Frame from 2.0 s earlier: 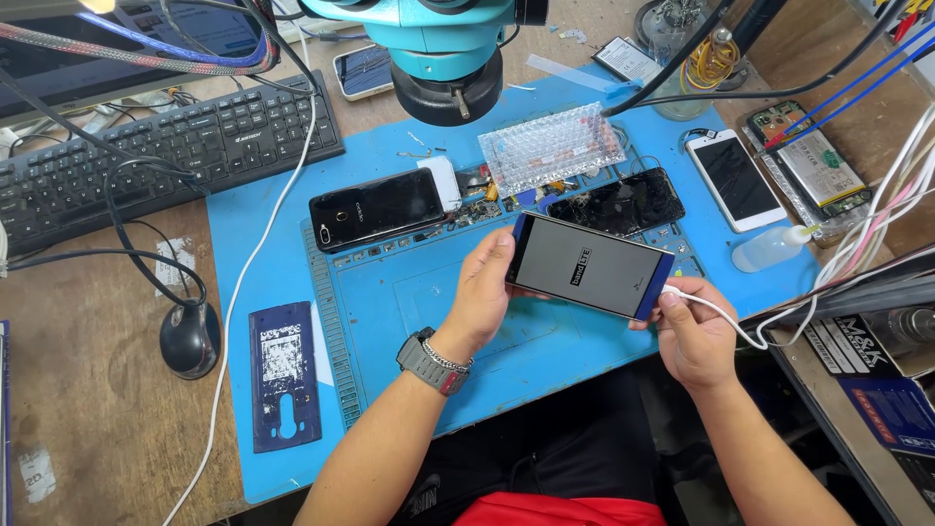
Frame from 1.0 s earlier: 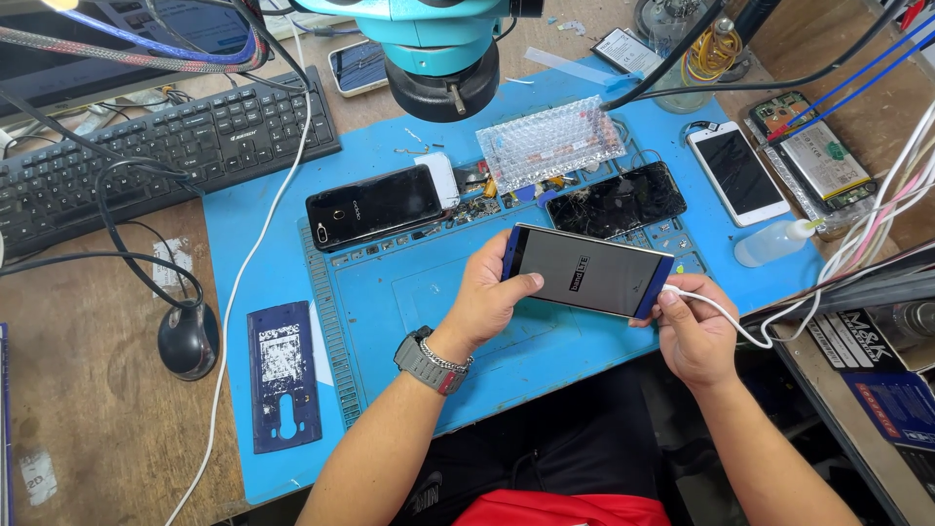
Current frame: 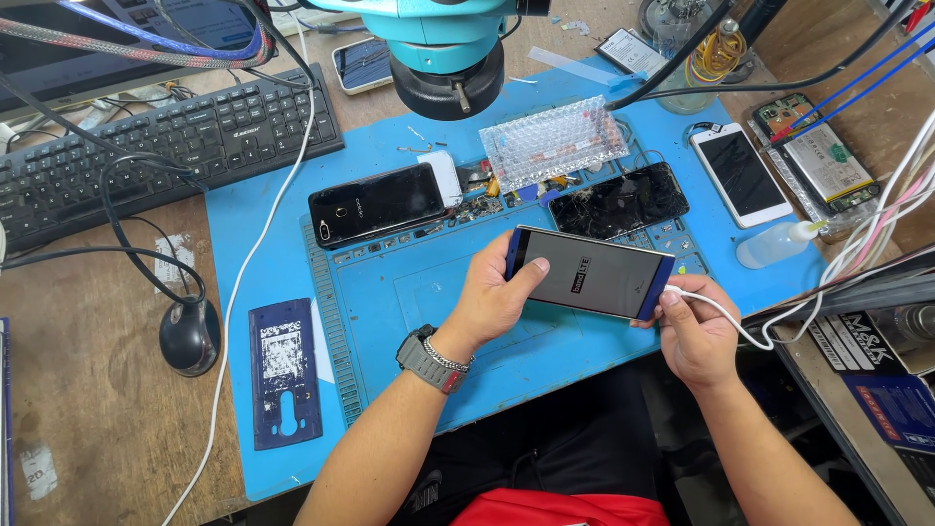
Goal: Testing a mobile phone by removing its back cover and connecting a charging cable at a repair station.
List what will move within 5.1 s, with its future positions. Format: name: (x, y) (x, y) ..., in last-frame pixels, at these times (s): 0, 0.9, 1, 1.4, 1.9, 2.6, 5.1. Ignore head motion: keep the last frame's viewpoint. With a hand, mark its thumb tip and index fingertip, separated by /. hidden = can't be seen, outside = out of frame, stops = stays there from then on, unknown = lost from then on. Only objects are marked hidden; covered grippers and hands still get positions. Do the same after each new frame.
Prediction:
white charging cable: (730, 319) (729, 318) (729, 316) (729, 317) (728, 316) (726, 317) (691, 275)
left hand: (538, 262)/(544, 250) (520, 238)/(548, 250) (520, 233)/(552, 249) (512, 231)/(551, 249) (500, 230)/(547, 235) (480, 232)/(533, 234) (499, 223)/(543, 231)
right hand: (663, 296)/(660, 285) (661, 294)/(658, 283) (660, 293)/(656, 283) (658, 294)/(654, 282) (658, 294)/(656, 283) (661, 297)/(659, 285) (661, 275)/(658, 262)

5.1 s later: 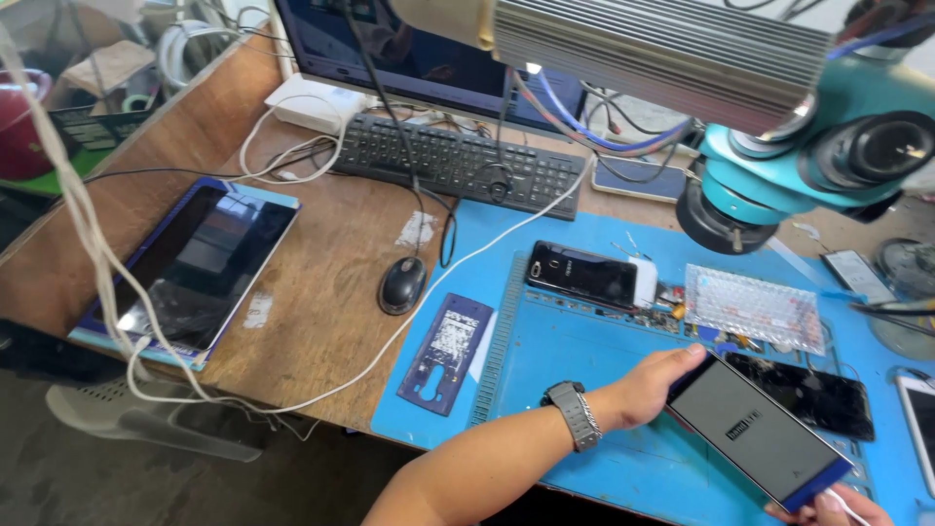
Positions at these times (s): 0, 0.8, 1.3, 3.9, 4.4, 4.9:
white charging cable: (850, 511) outside outside hidden hidden outside
right hand: (814, 490)/(814, 477) (824, 504)/(825, 495) (817, 504)/(822, 492) unknown

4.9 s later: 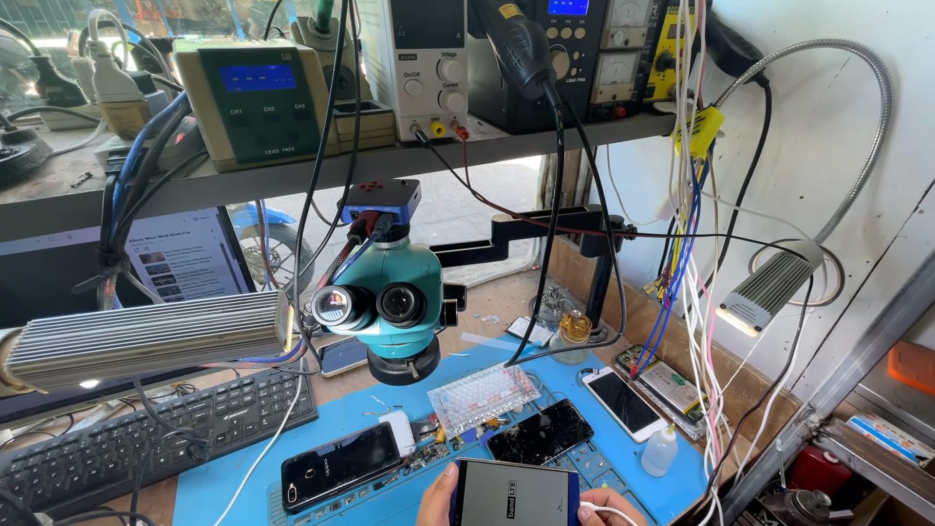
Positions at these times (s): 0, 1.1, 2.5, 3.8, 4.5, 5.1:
white charging cable: (615, 511) (647, 525) outside stops
left hand: (451, 455)/(461, 466) (452, 463)/(464, 463) (457, 463)/(487, 474) (463, 464)/(485, 483) stops

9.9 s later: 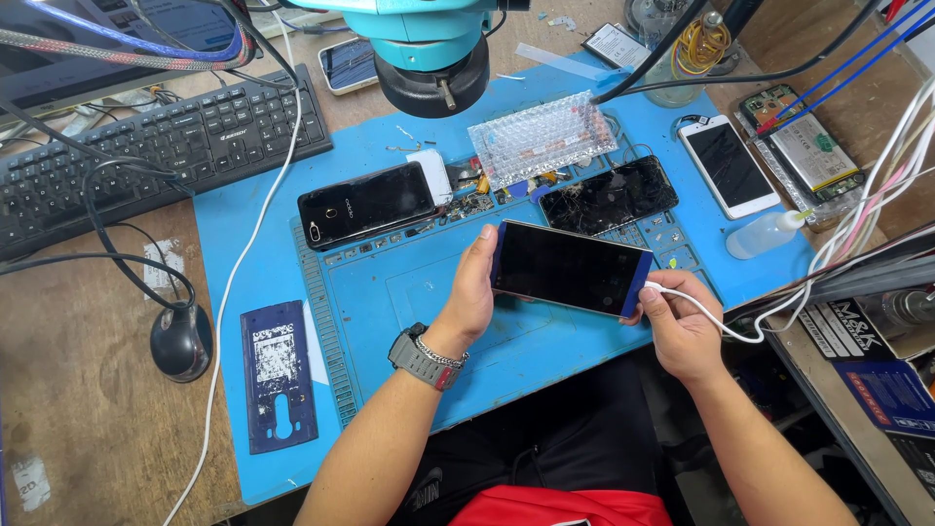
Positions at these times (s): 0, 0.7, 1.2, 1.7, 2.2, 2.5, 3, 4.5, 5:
blue smartphone: (571, 269) (573, 269) (572, 269) (571, 276) (570, 288) (573, 295) (576, 289) stops
white charging cable: (710, 314) (711, 315) (713, 312) (716, 314) (709, 350) (707, 366) (721, 338) (714, 331) (714, 331)
left hand: (494, 227)/(531, 242) (492, 231)/(531, 240) (495, 232)/(532, 246) (494, 250)/(518, 204) (471, 254)/(502, 223) (478, 260)/(510, 226) (479, 275)/(512, 232) stops
right hand: (646, 290)/(642, 280) (647, 290)/(645, 281) (649, 290)/(648, 280) (650, 298)/(648, 284) (654, 317)/(664, 305) (655, 329)/(663, 318) (668, 321)/(671, 304) (660, 313)/(662, 297) (660, 313)/(657, 295)

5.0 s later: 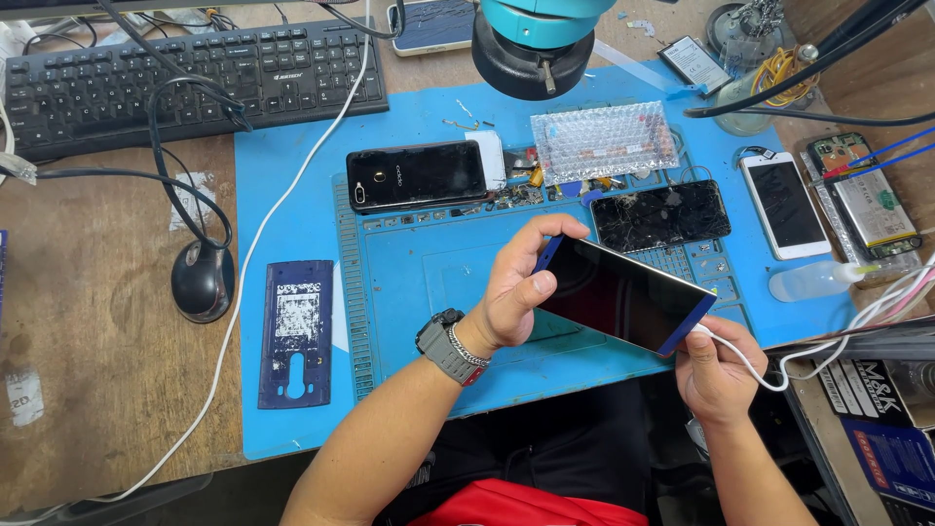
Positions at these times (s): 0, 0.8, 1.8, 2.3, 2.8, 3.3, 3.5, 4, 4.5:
blue smartphone: (621, 295) (629, 293) (630, 301) (628, 290) (640, 310) (648, 321) (647, 322) (629, 300) (635, 315)
white charging cable: (748, 365) (742, 355) (772, 375) (768, 364) (764, 373) (764, 382) (764, 383) (795, 362) (782, 382)
left hand: (548, 273)/(582, 232) (571, 275)/(595, 241) (558, 265)/(585, 236) (554, 254)/(582, 227) (580, 277)/(604, 250) (592, 292)/(616, 267) (590, 289)/(616, 265) (558, 256)/(588, 233) (581, 272)/(610, 254)
right hand: (695, 337)/(694, 319) (594, 393)/(616, 326) (643, 384)/(678, 315) (642, 387)/(682, 316) (602, 408)/(615, 342) (606, 403)/(618, 340) (607, 402)/(617, 337) (684, 368)/(690, 347) (599, 393)/(611, 347)

